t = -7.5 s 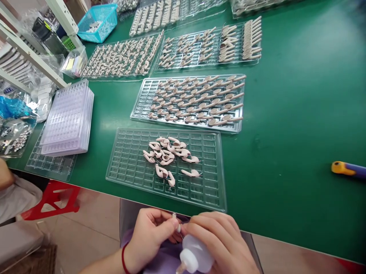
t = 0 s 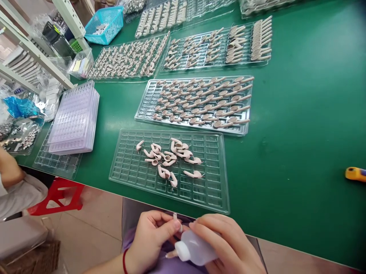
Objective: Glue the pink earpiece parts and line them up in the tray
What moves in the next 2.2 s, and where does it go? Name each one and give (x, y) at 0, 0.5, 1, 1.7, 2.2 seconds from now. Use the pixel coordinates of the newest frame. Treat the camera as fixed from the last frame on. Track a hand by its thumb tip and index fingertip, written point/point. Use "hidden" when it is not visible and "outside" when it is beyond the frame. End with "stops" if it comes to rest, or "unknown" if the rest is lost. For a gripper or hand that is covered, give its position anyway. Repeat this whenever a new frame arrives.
translucent glue bottle: (196, 248) (213, 261) outside outside outside
pink earpiece: (177, 222) (180, 228) (196, 254) outside outside
left hand: (182, 220)/(181, 228) (186, 229)/(186, 234) (202, 261)/(205, 272) outside outside
right hand: (205, 232)/(190, 231) (204, 239)/(200, 235) (212, 253)/(220, 246) (214, 271)/(218, 258) (217, 271)/(227, 251)

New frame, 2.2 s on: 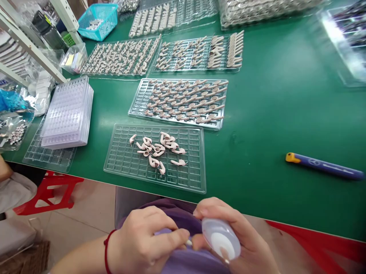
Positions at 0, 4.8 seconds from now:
translucent glue bottle: (221, 240) (218, 215)
pink earpiece: (132, 139) (173, 210)
left hand: (174, 241)/(198, 237) (173, 214)/(178, 210)
right hand: (194, 234)/(202, 217) (192, 209)/(197, 197)

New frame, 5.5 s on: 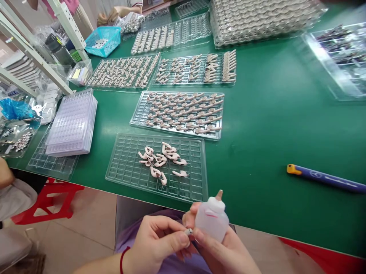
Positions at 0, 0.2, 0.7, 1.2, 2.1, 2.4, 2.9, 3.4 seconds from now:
translucent glue bottle: (212, 220) (210, 221) (209, 222) (213, 225) (248, 206) (205, 192) (213, 193) (225, 195)
pink earpiece: (188, 232) (188, 234) (187, 237) (189, 243) (163, 179) (138, 109) (141, 105) hidden
left hand: (190, 236)/(195, 245) (193, 239)/(196, 249) (192, 243)/(197, 250) (191, 250)/(197, 248) (163, 176)/(163, 175) (140, 110)/(141, 110) (142, 105)/(144, 105) (157, 155)/(150, 154)
right hand: (195, 225)/(192, 213) (195, 228)/(190, 215) (195, 232)/(190, 216) (197, 242)/(193, 221) (213, 204)/(215, 196) (200, 192)/(196, 179) (205, 193)/(202, 179) (205, 193)/(208, 181)

